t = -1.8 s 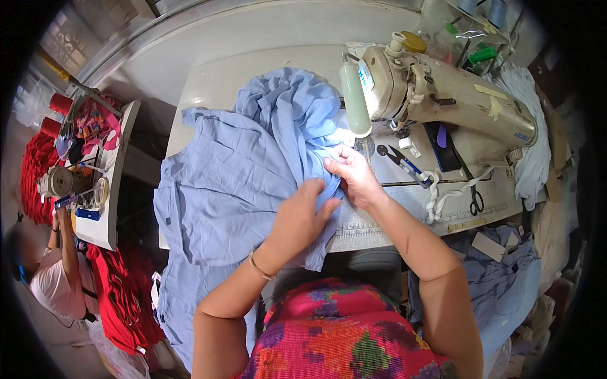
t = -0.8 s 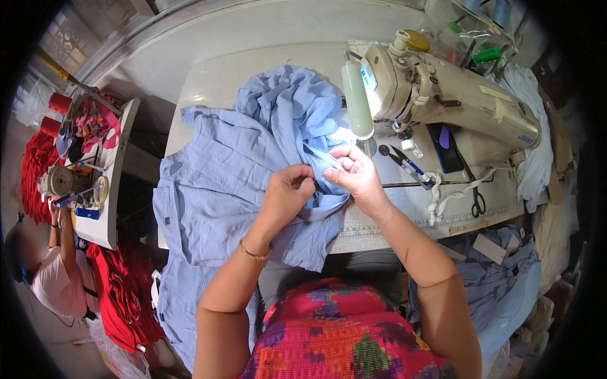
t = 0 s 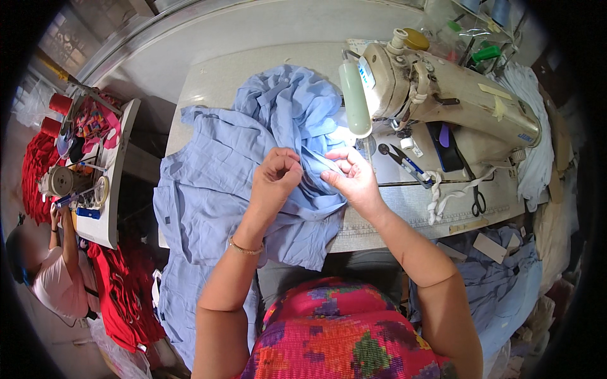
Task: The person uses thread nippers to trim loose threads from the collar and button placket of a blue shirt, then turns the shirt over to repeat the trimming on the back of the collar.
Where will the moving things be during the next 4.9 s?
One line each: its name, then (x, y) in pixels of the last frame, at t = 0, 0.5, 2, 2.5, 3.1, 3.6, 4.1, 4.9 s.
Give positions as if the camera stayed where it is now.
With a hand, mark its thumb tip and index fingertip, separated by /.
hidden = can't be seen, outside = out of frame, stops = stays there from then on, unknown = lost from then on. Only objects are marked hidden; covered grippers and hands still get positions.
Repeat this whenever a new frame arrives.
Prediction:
light blue shirt: (303, 149) (300, 152) (296, 169) (303, 167) (307, 175) (308, 178) stops
left hand: (298, 171)/(299, 174) (270, 149)/(267, 146) (246, 188)/(248, 171) (281, 157)/(281, 153) (312, 158)/(314, 163) (311, 167)/(319, 167) (315, 165)/(322, 167) (313, 163)/(316, 169)
right hand: (325, 175)/(326, 157) (328, 177)/(323, 155) (313, 158)/(311, 164) (335, 154)/(330, 149) (320, 172)/(316, 168) (323, 161)/(321, 162) (325, 175)/(328, 172) (326, 174)/(329, 171)

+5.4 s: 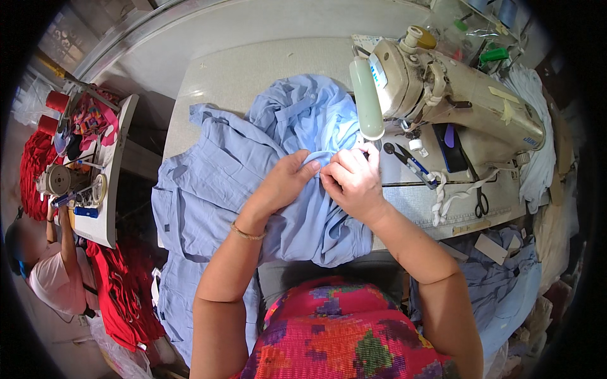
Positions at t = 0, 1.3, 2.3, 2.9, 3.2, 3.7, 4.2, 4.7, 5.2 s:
light blue shirt: (313, 182) (313, 182) (312, 177) (314, 171) (321, 167) (315, 162) stops
left hand: (316, 165)/(318, 167) (314, 174)/(317, 173) (311, 170)/(314, 169) (295, 158)/(294, 149) (314, 174)/(313, 154) (320, 183)/(314, 185) (327, 192)/(322, 185) (317, 190)/(317, 196) (333, 198)/(324, 182)
right hand: (327, 176)/(332, 176) (334, 177)/(334, 174) (322, 167)/(319, 144) (330, 176)/(322, 155) (336, 173)/(326, 152) (332, 172)/(327, 151) (332, 171)/(326, 148) (330, 188)/(321, 162) (333, 183)/(324, 156)

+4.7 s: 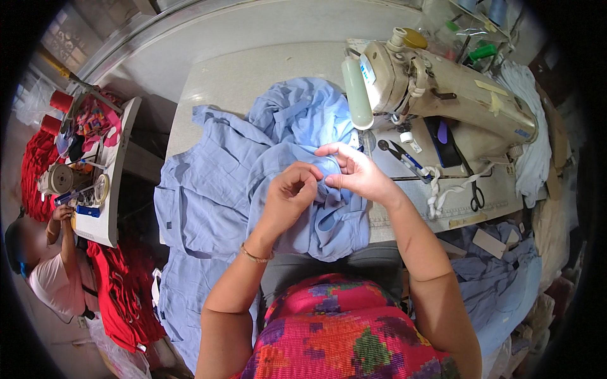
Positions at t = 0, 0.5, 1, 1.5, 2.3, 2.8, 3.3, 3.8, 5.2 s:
blue-handled thread nippers: (409, 160) (409, 160) (397, 164) (383, 169) (347, 192) (347, 192) (350, 190) (396, 155) (411, 164)
left hand: (315, 184)/(315, 190) (330, 192)/(321, 177) (319, 188)/(321, 191) (323, 193)/(325, 197) (334, 200)/(334, 195) (336, 201)/(336, 197) (335, 201)/(335, 199) (330, 201)/(329, 200) (330, 190)/(330, 190)
right hand: (327, 183)/(318, 158) (330, 177)/(321, 152) (380, 160)/(375, 145) (384, 184)/(382, 171) (353, 202)/(357, 192) (353, 201)/(358, 193) (355, 199)/(359, 193) (395, 163)/(397, 148) (343, 164)/(339, 162)

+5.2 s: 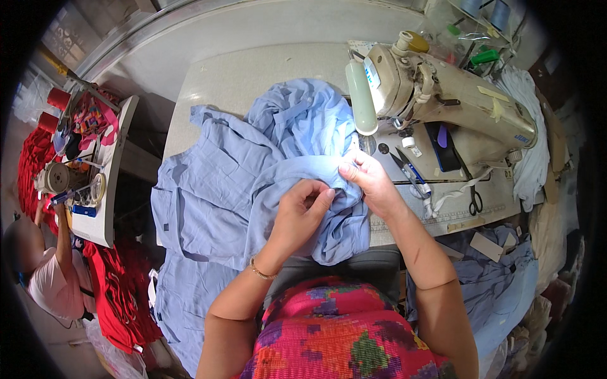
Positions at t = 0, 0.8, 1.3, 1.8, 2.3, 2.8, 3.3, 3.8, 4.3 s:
left hand: (329, 194)/(329, 193) (323, 189)/(326, 182) (327, 194)/(329, 191) (321, 193)/(323, 189) (326, 195)/(326, 191) (321, 193)/(322, 190) (316, 186)/(320, 189) (309, 182)/(314, 182) (329, 189)/(329, 188)
right hand: (343, 168)/(338, 166) (340, 198)/(343, 193) (339, 192)/(341, 188) (352, 182)/(356, 179) (336, 193)/(339, 189) (347, 186)/(350, 185) (342, 188)/(343, 185) (334, 204)/(340, 188) (334, 190)/(333, 189)

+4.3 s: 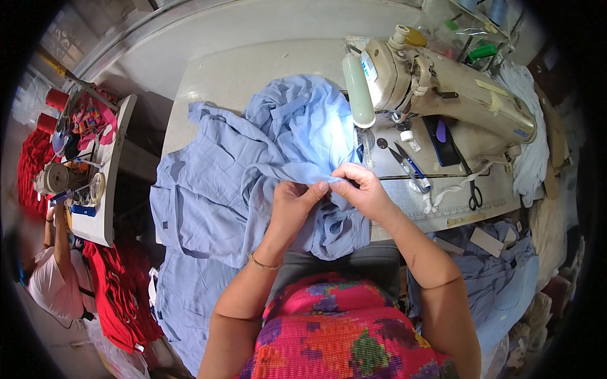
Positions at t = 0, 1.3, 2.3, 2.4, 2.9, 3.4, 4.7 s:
right hand: (332, 185)/(331, 184) (328, 185)/(333, 151) (337, 178)/(334, 155) (336, 178)/(333, 157) (336, 180)/(330, 162) (335, 184)/(331, 161) (335, 182)/(333, 157)

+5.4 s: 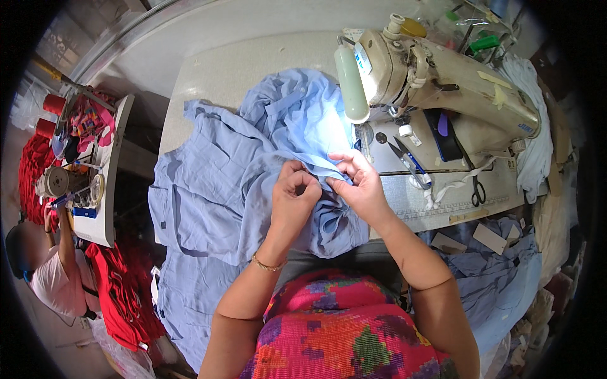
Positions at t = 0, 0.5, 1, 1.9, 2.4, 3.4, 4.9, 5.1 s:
left hand: (317, 188)/(316, 189) (318, 197)/(320, 197) (324, 188)/(333, 197) (324, 191)/(325, 180) (327, 193)/(323, 182) (323, 196)/(324, 180) (322, 192)/(324, 188) (322, 193)/(325, 191)
right hand: (330, 182)/(329, 158) (334, 172)/(333, 155) (334, 181)/(330, 168) (336, 188)/(337, 182) (349, 172)/(353, 168) (347, 189)/(347, 179) (351, 193)/(354, 190) (348, 197)/(349, 195)

